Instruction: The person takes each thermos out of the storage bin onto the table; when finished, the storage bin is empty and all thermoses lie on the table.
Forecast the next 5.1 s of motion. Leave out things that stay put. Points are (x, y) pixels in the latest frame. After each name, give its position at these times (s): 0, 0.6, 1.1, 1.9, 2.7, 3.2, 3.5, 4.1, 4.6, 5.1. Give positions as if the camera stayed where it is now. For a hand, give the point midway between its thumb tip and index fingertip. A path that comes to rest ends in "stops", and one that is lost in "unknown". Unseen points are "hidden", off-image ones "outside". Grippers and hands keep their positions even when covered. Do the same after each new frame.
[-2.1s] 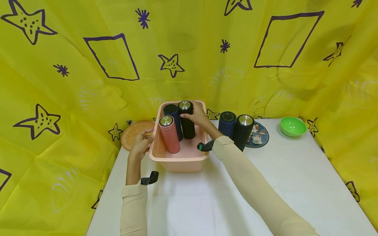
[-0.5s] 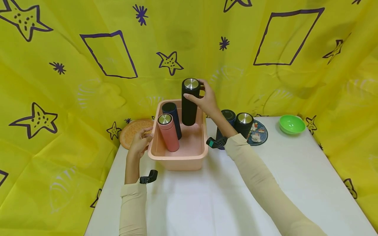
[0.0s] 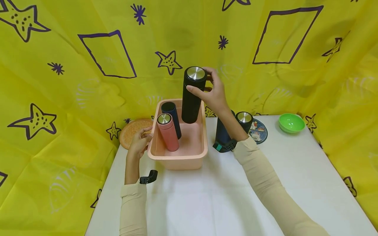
black thermos with silver cap: (193, 94) (209, 100) (223, 113) (228, 129) (225, 138) (225, 140) stops
right hand: (198, 79) (215, 84) (227, 98) (234, 117) (230, 127) (229, 129) stops

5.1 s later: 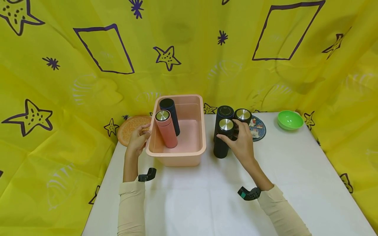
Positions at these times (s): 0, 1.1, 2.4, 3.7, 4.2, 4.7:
right hand: (229, 129) (231, 124) (196, 117) (170, 114) (167, 116) (166, 117)

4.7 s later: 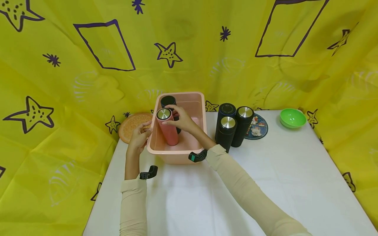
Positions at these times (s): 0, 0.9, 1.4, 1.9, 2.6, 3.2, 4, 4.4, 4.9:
pink thermos with silver cap: (168, 127) (169, 129) (169, 128) (169, 129) (171, 122) (175, 106) (200, 100) (214, 109) (226, 130)
right hand: (167, 115) (168, 118) (168, 119) (169, 120) (170, 111) (179, 96) (210, 83) (221, 93) (233, 117)

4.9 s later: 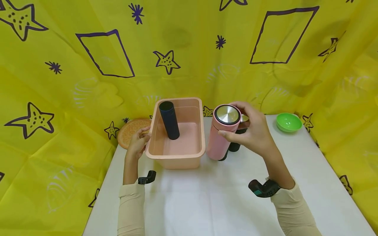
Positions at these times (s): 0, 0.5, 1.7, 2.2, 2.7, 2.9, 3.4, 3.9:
pink thermos with silver cap: (222, 132) (233, 146) (239, 143) stops
right hand: (228, 120) (241, 134) (247, 132) (247, 134) (247, 134) (247, 134) (247, 134) (253, 129)

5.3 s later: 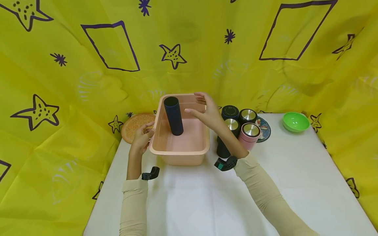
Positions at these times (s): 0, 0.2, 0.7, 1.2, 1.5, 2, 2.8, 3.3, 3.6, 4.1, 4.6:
navy thermos with dark cap: (174, 116) (174, 116) (174, 116) (174, 116) (174, 116) (174, 116) (175, 116) (174, 116) (173, 113) (171, 107) (172, 101)
right hand: (194, 102) (189, 102) (180, 105) (175, 104) (174, 104) (174, 105) (174, 105) (172, 104) (172, 101) (170, 95) (172, 87)

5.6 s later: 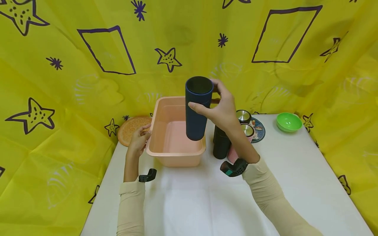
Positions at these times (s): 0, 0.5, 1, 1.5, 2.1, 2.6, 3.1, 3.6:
navy thermos with dark cap: (197, 108) (213, 118) (226, 131) (228, 141) (225, 150) (224, 152) stops
right hand: (200, 93) (218, 106) (232, 120) (233, 131) (229, 141) (229, 145) stops

